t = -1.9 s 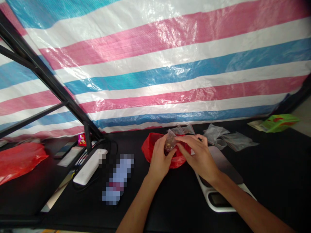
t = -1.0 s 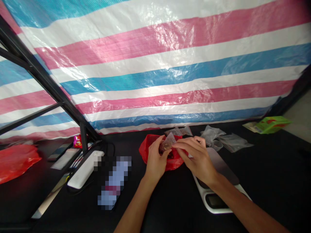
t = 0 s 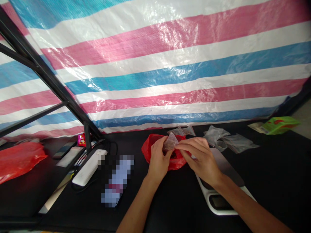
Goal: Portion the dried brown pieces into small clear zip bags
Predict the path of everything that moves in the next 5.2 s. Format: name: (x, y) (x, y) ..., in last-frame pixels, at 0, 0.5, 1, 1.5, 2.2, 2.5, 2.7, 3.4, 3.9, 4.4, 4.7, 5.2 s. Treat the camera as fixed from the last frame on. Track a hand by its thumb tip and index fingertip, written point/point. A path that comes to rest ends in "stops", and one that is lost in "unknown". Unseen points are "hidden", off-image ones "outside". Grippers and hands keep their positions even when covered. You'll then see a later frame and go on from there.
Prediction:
small clear zip bag: (171, 142) (175, 141) (171, 143) (173, 141) (174, 140) (173, 146) (172, 148) (174, 146) (175, 144) (175, 142) (175, 142) (178, 142)
left hand: (172, 149)/(168, 137) (171, 150)/(172, 136) (173, 152)/(170, 135) (173, 151)/(169, 135) (167, 147)/(170, 139) (165, 144)/(168, 140) (165, 145)/(169, 142) (165, 144)/(168, 142) (170, 149)/(170, 138) (168, 146)/(172, 139) (172, 149)/(175, 137) (171, 148)/(172, 141)
right hand: (181, 149)/(174, 147) (184, 146)/(179, 145) (181, 149)/(175, 145) (182, 146)/(176, 142) (181, 147)/(175, 142) (183, 144)/(179, 142) (181, 146)/(176, 144) (181, 146)/(176, 140) (183, 143)/(180, 143) (179, 148)/(176, 135) (180, 147)/(175, 135) (181, 145)/(180, 131)

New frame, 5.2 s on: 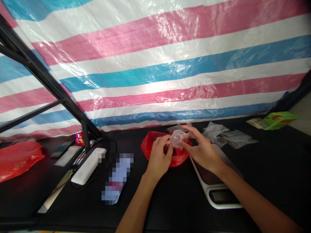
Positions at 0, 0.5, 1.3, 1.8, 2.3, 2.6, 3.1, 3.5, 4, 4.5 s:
small clear zip bag: (178, 138) (199, 131) (199, 133) (199, 133) (179, 135) (177, 135) (176, 138) (174, 135) (205, 132) hidden
left hand: (170, 144)/(172, 137) (161, 140)/(164, 133) (163, 142)/(169, 141) (164, 142)/(171, 142) (175, 146)/(175, 144) (174, 146)/(175, 146) (173, 145)/(174, 142) (170, 145)/(167, 133) (162, 142)/(166, 137) (163, 142)/(169, 141)
right hand: (181, 141)/(180, 127) (204, 128)/(205, 122) (201, 131)/(197, 129) (207, 129)/(203, 128) (192, 135)/(185, 132) (188, 138)/(180, 135) (187, 143)/(176, 140) (188, 141)/(179, 138) (212, 127)/(206, 124) (193, 137)/(193, 138)

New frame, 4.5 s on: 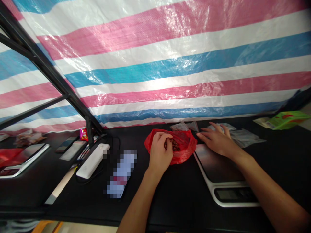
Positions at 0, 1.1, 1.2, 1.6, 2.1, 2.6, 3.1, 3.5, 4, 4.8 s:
small clear zip bag: (193, 126) (196, 124) (197, 120) (177, 135) (179, 140) (179, 141) (182, 146) (181, 146) (181, 145) (175, 139)
left hand: (168, 140)/(174, 138) (169, 140)/(175, 140) (171, 140)/(177, 139) (176, 136)/(176, 132) (175, 140)/(175, 133) (182, 144)/(180, 149) (183, 145)/(181, 147) (183, 143)/(181, 145) (182, 144)/(183, 145) (168, 141)/(170, 143)
right hand: (198, 135)/(197, 136) (199, 130)/(196, 122) (200, 129)/(197, 117) (190, 147)/(181, 133) (183, 143)/(182, 143) (180, 147)/(183, 151) (179, 149)/(181, 153) (181, 147)/(181, 151) (181, 147)/(180, 150) (184, 142)/(183, 143)

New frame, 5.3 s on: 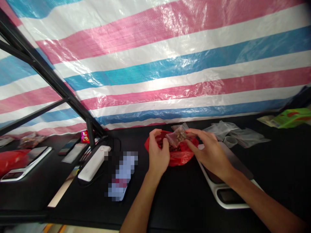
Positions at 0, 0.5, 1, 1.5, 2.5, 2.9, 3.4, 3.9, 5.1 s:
small clear zip bag: (177, 137) (178, 140) (177, 139) (177, 140) (178, 137) (184, 131) (213, 124) (215, 122) (215, 122)
small clear zip bag: (181, 126) (181, 126) (181, 126) (181, 126) (181, 126) (181, 126) (181, 126) (181, 126) (180, 141)
left hand: (166, 139)/(163, 132) (181, 148)/(176, 133) (178, 145)/(173, 132) (180, 148)/(175, 135) (176, 144)/(174, 134) (177, 144)/(171, 130) (167, 139)/(168, 131) (167, 141)/(172, 138) (180, 141)/(179, 146)
right hand: (187, 140)/(185, 133) (185, 143)/(186, 144) (187, 146)/(183, 144) (189, 145)/(184, 146) (192, 144)/(186, 143) (199, 132)/(195, 132) (227, 124)/(223, 121) (200, 128)/(196, 128) (180, 143)/(186, 141)

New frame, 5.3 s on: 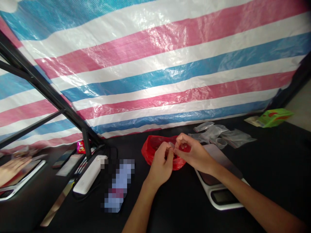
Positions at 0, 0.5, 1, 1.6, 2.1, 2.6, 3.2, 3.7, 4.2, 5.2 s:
small clear zip bag: (198, 137) (198, 137) (198, 137) (198, 137) (198, 137) (198, 137) (198, 137) (198, 137) (198, 137) (193, 126)
small clear zip bag: (173, 146) (171, 144) (170, 138) (168, 140) (166, 139) (170, 137) (190, 133) (189, 129) stops
left hand: (173, 148)/(174, 154) (167, 144)/(170, 150) (159, 142)/(160, 141) (171, 149)/(167, 136) (168, 146)/(165, 138) (170, 147)/(163, 136) (152, 145)/(151, 138) (145, 147)/(147, 138) (148, 148)/(150, 139) (169, 148)/(166, 139)
right hand: (175, 149)/(179, 148) (179, 141)/(181, 143) (178, 140)/(177, 131) (178, 142)/(174, 141) (178, 144)/(176, 142) (185, 137)/(182, 136) (194, 129)/(193, 128) (188, 131)/(185, 129) (216, 141)/(217, 138) (200, 127)/(199, 127)

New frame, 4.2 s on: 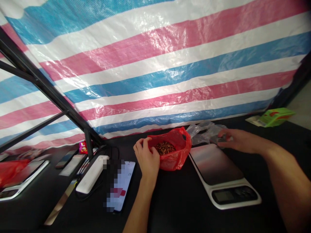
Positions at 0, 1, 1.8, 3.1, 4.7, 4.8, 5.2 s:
small clear zip bag: (200, 138) (193, 126) (168, 147) (176, 155) (149, 146) (149, 146) (152, 147)
small clear plastic cup: (222, 140) (222, 140) (222, 140) (222, 140) (175, 139) (168, 142) (171, 148)
left hand: (149, 149)/(151, 139) (169, 148)/(166, 139) (169, 146)/(162, 134) (184, 157)/(186, 148) (154, 143)/(147, 140) (153, 143)/(147, 140) (155, 142)/(151, 139)
right hand: (217, 141)/(217, 138) (200, 127)/(199, 127) (177, 155)/(179, 157) (187, 162)/(186, 166) (180, 140)/(177, 136) (175, 142)/(173, 143) (176, 149)/(174, 150)

